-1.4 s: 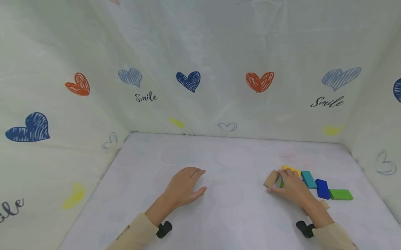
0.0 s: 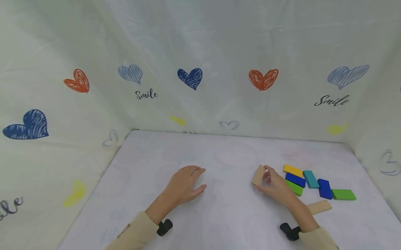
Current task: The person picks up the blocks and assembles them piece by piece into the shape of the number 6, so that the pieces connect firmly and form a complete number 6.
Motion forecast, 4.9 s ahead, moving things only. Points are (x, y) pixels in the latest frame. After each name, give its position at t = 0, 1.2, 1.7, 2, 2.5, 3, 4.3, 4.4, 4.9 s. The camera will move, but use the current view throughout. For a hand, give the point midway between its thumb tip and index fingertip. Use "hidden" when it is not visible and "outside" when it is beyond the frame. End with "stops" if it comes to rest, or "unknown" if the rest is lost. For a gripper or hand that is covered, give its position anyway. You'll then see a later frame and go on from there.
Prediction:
natural wooden block: (259, 175) (218, 173) (209, 174) stops
left hand: (203, 179) (201, 179) (200, 179) (200, 179) (200, 178) (202, 175) (209, 172) stops
right hand: (260, 178) (217, 175) (208, 175) (208, 175) (211, 174) (228, 174) (291, 186) stops

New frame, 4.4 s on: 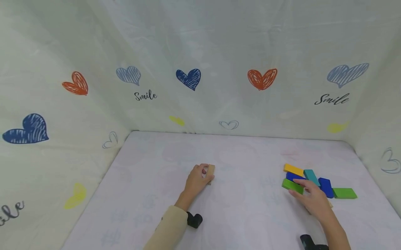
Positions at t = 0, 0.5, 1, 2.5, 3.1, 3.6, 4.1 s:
green block: (292, 185) (292, 185) (291, 187) (275, 177) (251, 168) (233, 164) (223, 161)
right hand: (291, 187) (293, 188) (292, 189) (278, 182) (251, 171) (232, 167) (222, 162)

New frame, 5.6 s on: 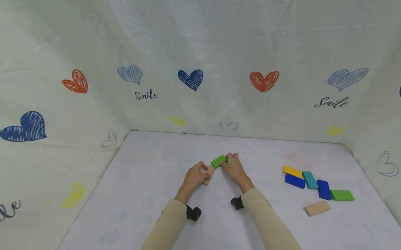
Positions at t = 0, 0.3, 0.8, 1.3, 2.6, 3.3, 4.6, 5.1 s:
right hand: (221, 161) (221, 161) (221, 161) (224, 159) (297, 194) (327, 211) (323, 210) (322, 210)

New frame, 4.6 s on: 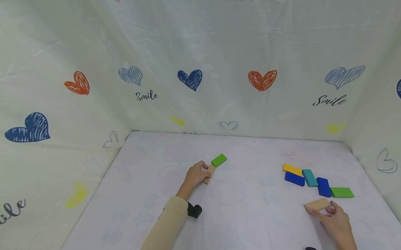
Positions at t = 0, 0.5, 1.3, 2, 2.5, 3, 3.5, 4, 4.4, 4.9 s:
natural wooden block: (317, 206) (316, 205) (314, 202) (289, 197) (261, 195) (243, 194) (228, 194) (217, 196) (213, 196) (211, 197)
right hand: (323, 208) (322, 208) (320, 207) (294, 198) (265, 196) (245, 195) (229, 195) (217, 196) (212, 194) (210, 194)

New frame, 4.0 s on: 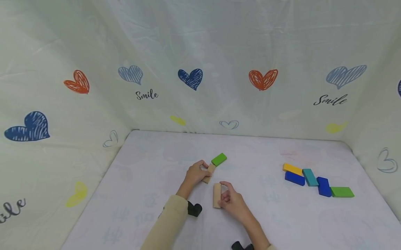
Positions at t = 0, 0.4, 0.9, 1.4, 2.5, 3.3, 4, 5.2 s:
natural wooden block: (217, 195) (213, 196) (211, 196) (209, 196) (207, 194) stops
right hand: (217, 195) (212, 194) (210, 193) (210, 196) (207, 195) (206, 196) (225, 189) (305, 182)

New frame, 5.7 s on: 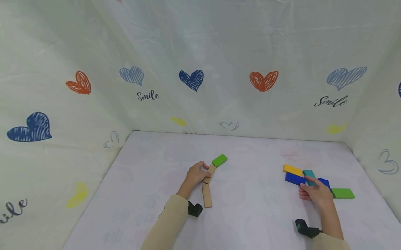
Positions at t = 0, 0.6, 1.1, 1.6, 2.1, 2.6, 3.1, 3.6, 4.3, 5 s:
dark blue block: (296, 179) (295, 179) (295, 178) (291, 181) (292, 181) (287, 185) (273, 189) (260, 189) (240, 188) (227, 187)
right hand: (305, 182) (304, 182) (302, 183) (300, 185) (299, 187) (293, 191) (279, 195) (265, 195) (245, 193) (231, 190)

